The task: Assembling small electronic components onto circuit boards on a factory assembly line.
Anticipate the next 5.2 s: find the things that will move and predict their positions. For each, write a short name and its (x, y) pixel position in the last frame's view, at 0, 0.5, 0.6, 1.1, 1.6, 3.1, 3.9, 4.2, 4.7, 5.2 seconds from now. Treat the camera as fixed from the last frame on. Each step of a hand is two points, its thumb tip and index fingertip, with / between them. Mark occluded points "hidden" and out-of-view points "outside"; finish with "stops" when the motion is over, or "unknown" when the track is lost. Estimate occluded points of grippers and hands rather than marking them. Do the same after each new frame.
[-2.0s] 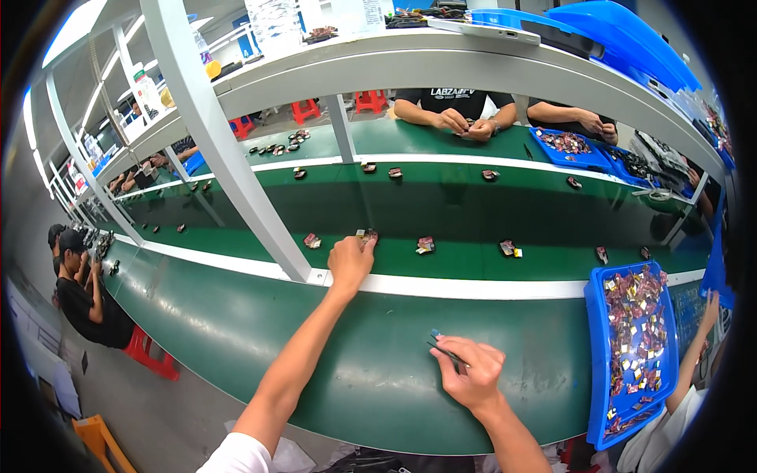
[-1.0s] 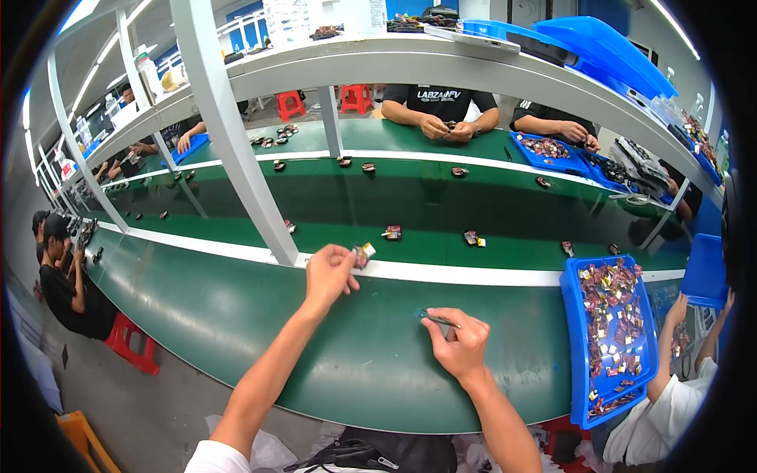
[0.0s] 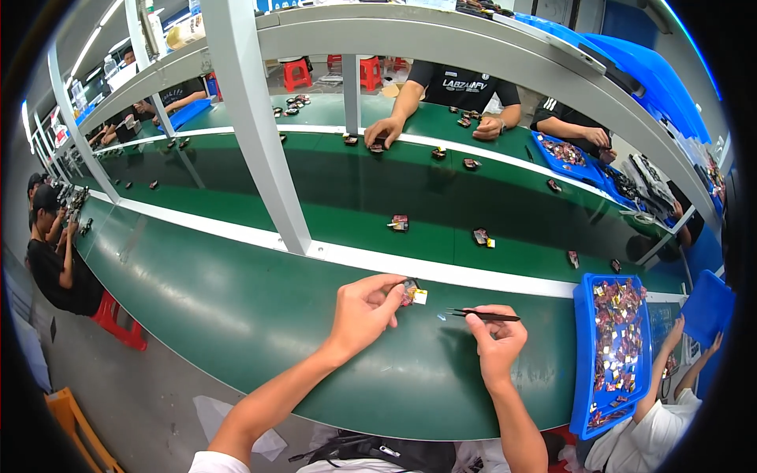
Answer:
black tweezers: (485, 316) (479, 333) (477, 334) (485, 323) (472, 337) (479, 347) (473, 349) (469, 352) (464, 355) (458, 365)
small black circuit board module with battery: (412, 293) (410, 284) (408, 283) (418, 294) (436, 301) (447, 305) (442, 303) (440, 306) (440, 307) (444, 314)
left hand: (402, 290)/(404, 284) (397, 307)/(401, 298) (396, 308)/(399, 298) (404, 311)/(406, 302) (419, 318)/(424, 307) (425, 329)/(436, 324) (423, 333)/(433, 322) (421, 333)/(431, 324) (420, 330)/(429, 322) (427, 337)/(434, 326)
right hand: (470, 318)/(478, 312) (467, 329)/(477, 326) (466, 329)/(476, 325) (470, 321)/(479, 315) (450, 339)/(458, 334) (451, 345)/(459, 343) (448, 347)/(455, 344) (444, 349)/(451, 345) (440, 352)/(449, 349) (443, 357)/(443, 353)

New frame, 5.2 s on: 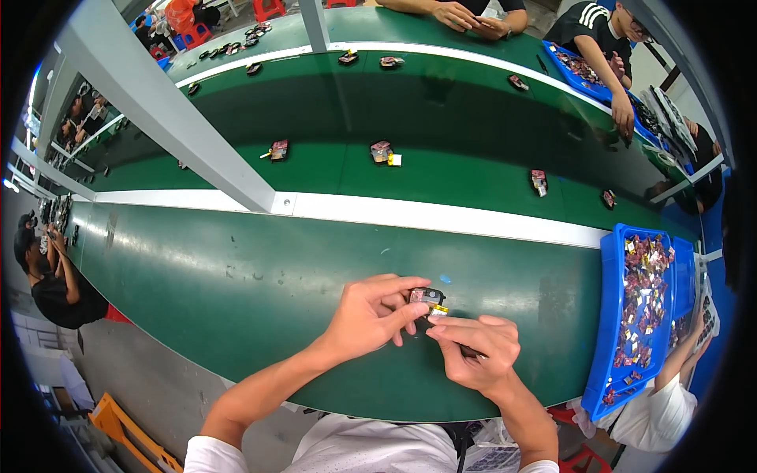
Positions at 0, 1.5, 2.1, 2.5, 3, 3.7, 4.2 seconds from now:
black tweezers: (459, 343) (472, 308) (487, 306) (491, 301) (502, 298) (506, 321) (510, 314)
small black circuit board module with battery: (427, 303) (456, 188) stops
small black circuit board module with battery: (383, 153) (361, 162) (443, 296) (451, 297) (463, 297) (468, 297) (471, 296)
left hand: (420, 303)/(428, 286) (357, 149)/(350, 148) (429, 285)/(424, 276) (437, 289)/(432, 280) (447, 290)/(451, 277) (455, 291)/(461, 277) (457, 290)/(463, 278)
right hand: (441, 329)/(438, 329) (458, 300)/(467, 300) (462, 306)/(470, 300) (468, 303)/(477, 296) (479, 301)/(486, 296) (481, 316)/(491, 316) (484, 313)/(494, 308)

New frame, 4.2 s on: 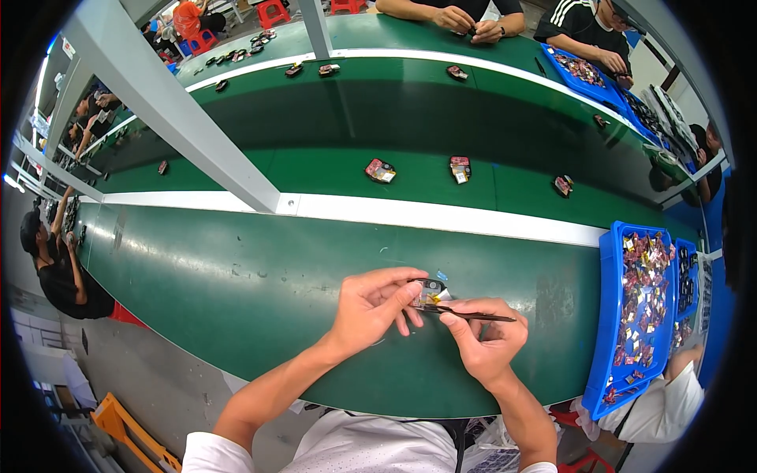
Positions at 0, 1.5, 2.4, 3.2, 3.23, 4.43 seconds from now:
black tweezers: (475, 316) (484, 302) (459, 310) (450, 295) stops
small black circuit board module with battery: (431, 294) (459, 242) (217, 149) stops
small black circuit board module with battery: (460, 169) (460, 169) (406, 185) (391, 286) stops
left hand: (414, 287)/(424, 275) (425, 227)/(425, 219) (392, 169)/(387, 168) (388, 275)/(394, 267) (388, 276)/(394, 267) (390, 284)/(395, 274)
right hand: (445, 313)/(456, 307) (466, 297)/(476, 297) (445, 304)/(456, 301) (429, 294)/(438, 287) stops

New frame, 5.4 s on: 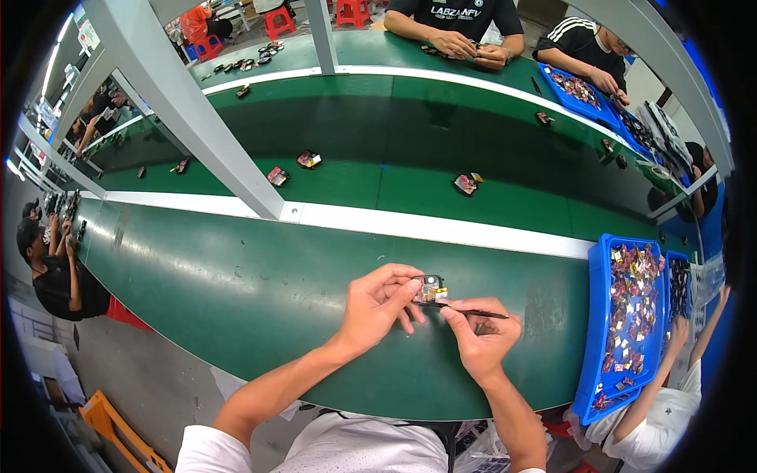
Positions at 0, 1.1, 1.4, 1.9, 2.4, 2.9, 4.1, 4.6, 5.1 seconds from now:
black tweezers: (471, 311) (460, 325) (453, 336) (451, 328) (457, 313) (450, 311) (464, 296) (472, 293) (468, 314)
small black circuit board module with battery: (431, 291) (422, 293) (422, 292) (427, 295) (347, 161) (268, 163) stops
small black circuit board module with battery: (466, 183) (466, 183) (466, 183) (466, 183) (466, 183) (409, 182) (409, 291) (418, 293) (422, 295)
left hand: (414, 284)/(422, 276) (412, 287)/(418, 277) (415, 291)/(420, 279) (413, 282)/(415, 272) (334, 153)/(328, 149) (404, 175)/(395, 178) (408, 285)/(403, 280) (409, 285)/(419, 274) (409, 283)/(423, 276)
right hand: (447, 306)/(454, 305) (435, 314)/(443, 312) (437, 319)/(433, 319) (435, 316)/(434, 315) (441, 304)/(448, 301) (434, 305)/(443, 302) (441, 297)/(449, 294) (450, 297)/(456, 289) (442, 309)/(453, 309)

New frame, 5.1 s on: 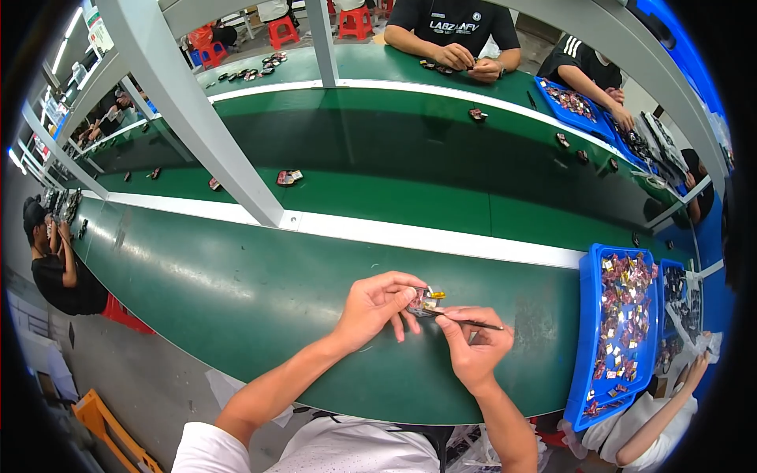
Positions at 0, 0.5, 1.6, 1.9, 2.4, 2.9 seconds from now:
black tweezers: (466, 320) (461, 325) (460, 321) (456, 330) (444, 336) (447, 335)
right hand: (442, 316)/(452, 316) (437, 317)/(446, 318) (438, 316)/(447, 314) (433, 320)/(439, 320) (432, 322)/(432, 328) (429, 321)/(431, 326)

